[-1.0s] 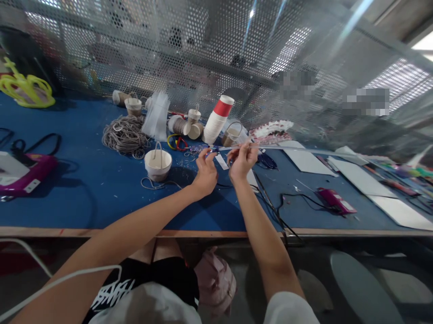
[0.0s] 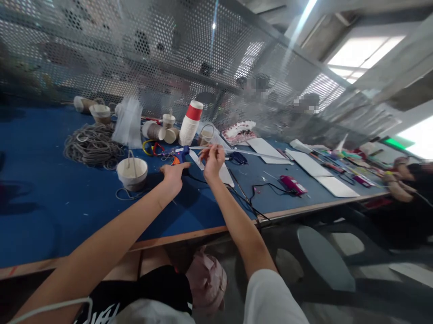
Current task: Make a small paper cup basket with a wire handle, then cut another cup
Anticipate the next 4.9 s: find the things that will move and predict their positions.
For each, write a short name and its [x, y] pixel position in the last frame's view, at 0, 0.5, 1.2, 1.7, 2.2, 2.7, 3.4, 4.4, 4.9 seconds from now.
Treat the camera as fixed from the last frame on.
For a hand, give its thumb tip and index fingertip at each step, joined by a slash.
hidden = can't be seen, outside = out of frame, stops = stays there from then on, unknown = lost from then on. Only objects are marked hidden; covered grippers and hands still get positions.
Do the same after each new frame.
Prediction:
blue hot glue gun: [181, 155] [187, 150] [185, 152] [184, 152] [182, 152] [172, 151] [169, 149] stops
long translucent glue stick: [221, 149] [225, 146] [220, 148] [225, 150] [231, 136] [221, 126] [217, 129] [212, 129] [212, 130]
left hand: [189, 163]/[176, 158] [197, 165]/[185, 160] [194, 169]/[185, 157] [193, 169]/[186, 159] [196, 166]/[184, 159] [188, 166]/[173, 161] [183, 163]/[170, 159] stops
right hand: [216, 143]/[210, 148] [217, 140]/[220, 148] [209, 142]/[214, 150] [209, 144]/[214, 152] [207, 132]/[213, 138] [205, 124]/[204, 132] [201, 125]/[198, 131] [198, 124]/[194, 127] [197, 127]/[194, 126]

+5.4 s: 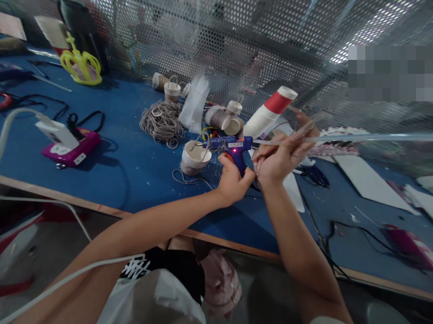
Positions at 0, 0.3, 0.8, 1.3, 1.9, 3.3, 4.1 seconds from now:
right hand: [301, 126]/[293, 120] [305, 125]/[300, 116] [300, 128]/[302, 120] [299, 129]/[300, 118] [294, 133]/[303, 119] [293, 130]/[284, 120] [288, 131]/[289, 116]

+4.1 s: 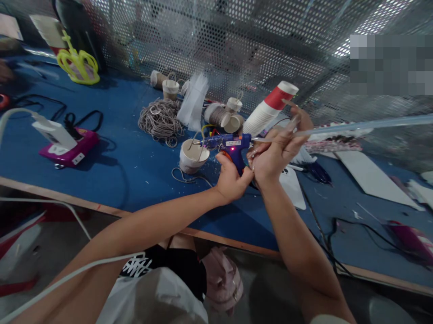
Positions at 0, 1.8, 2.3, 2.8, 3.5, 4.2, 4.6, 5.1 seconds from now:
blue hot glue gun: [231, 144] [243, 138] [267, 154] [224, 142] stops
long translucent glue stick: [321, 131] [334, 143] [355, 189] [271, 165] [277, 174] stops
twine-wrapped paper cup basket with handle: [194, 157] [194, 157] [194, 157] [197, 154] [205, 164] stops
left hand: [249, 165]/[232, 157] [259, 164]/[243, 152] [245, 201]/[254, 180] [201, 167]/[194, 141] [202, 182]/[206, 150] stops
right hand: [289, 127]/[289, 111] [274, 138]/[290, 119] [264, 140]/[264, 143] [213, 147]/[227, 152] [220, 150]/[224, 160] [223, 150]/[223, 158] stops

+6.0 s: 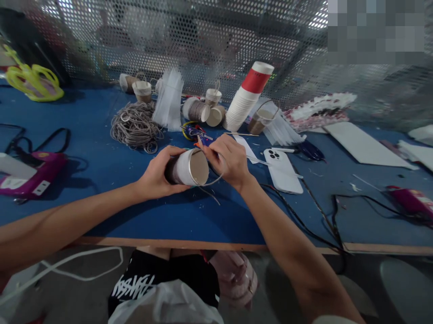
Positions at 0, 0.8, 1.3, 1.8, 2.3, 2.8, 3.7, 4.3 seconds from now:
right hand: [203, 146]/[209, 157] [202, 150]/[208, 159] [200, 147]/[206, 156] [198, 150]/[206, 157] [199, 147]/[207, 157] [200, 147]/[203, 152] [199, 149]/[191, 135] [199, 149]/[189, 135]

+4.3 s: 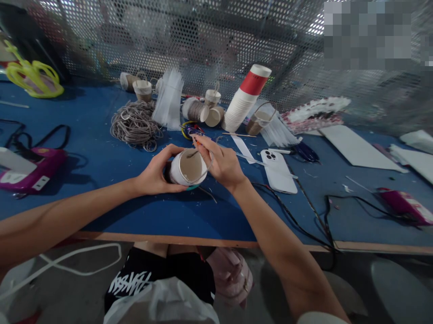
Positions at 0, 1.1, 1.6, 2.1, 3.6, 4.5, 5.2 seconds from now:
twine-wrapped paper cup basket with handle: [187, 167] [188, 176] [187, 176] [187, 163] [188, 165] [188, 167] [187, 169]
left hand: [190, 189]/[188, 154] [185, 194]/[187, 157] [185, 196]/[188, 157] [187, 184]/[184, 143] [187, 185]/[187, 146] [187, 189]/[189, 150] [185, 192]/[188, 152]
right hand: [197, 148]/[188, 134] [198, 163]/[187, 155] [196, 164]/[184, 156] [196, 142]/[193, 141] [197, 146]/[192, 133] [192, 148]/[202, 161] [195, 149]/[196, 163]

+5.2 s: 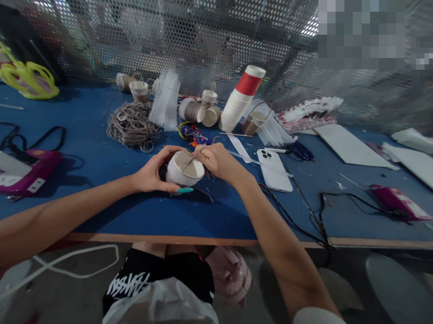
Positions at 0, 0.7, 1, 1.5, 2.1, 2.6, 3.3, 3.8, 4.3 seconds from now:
twine-wrapped paper cup basket with handle: [184, 169] [181, 160] [179, 155] [171, 146] [166, 150] [166, 143] [166, 143] [173, 139] [173, 140]
left hand: [182, 192]/[185, 152] [177, 180]/[182, 143] [171, 169]/[175, 135] [155, 125]/[164, 132] [153, 120]/[165, 135] [138, 108]/[166, 128] [141, 108]/[167, 126] [162, 128]/[167, 128] [162, 127]/[168, 127]
right hand: [191, 150]/[193, 163] [193, 147]/[199, 160] [193, 142]/[190, 153] [184, 147]/[184, 157] [176, 166]/[175, 163] [180, 158]/[174, 157] [179, 156]/[175, 155] [182, 152]/[178, 155] [181, 153]/[177, 154]

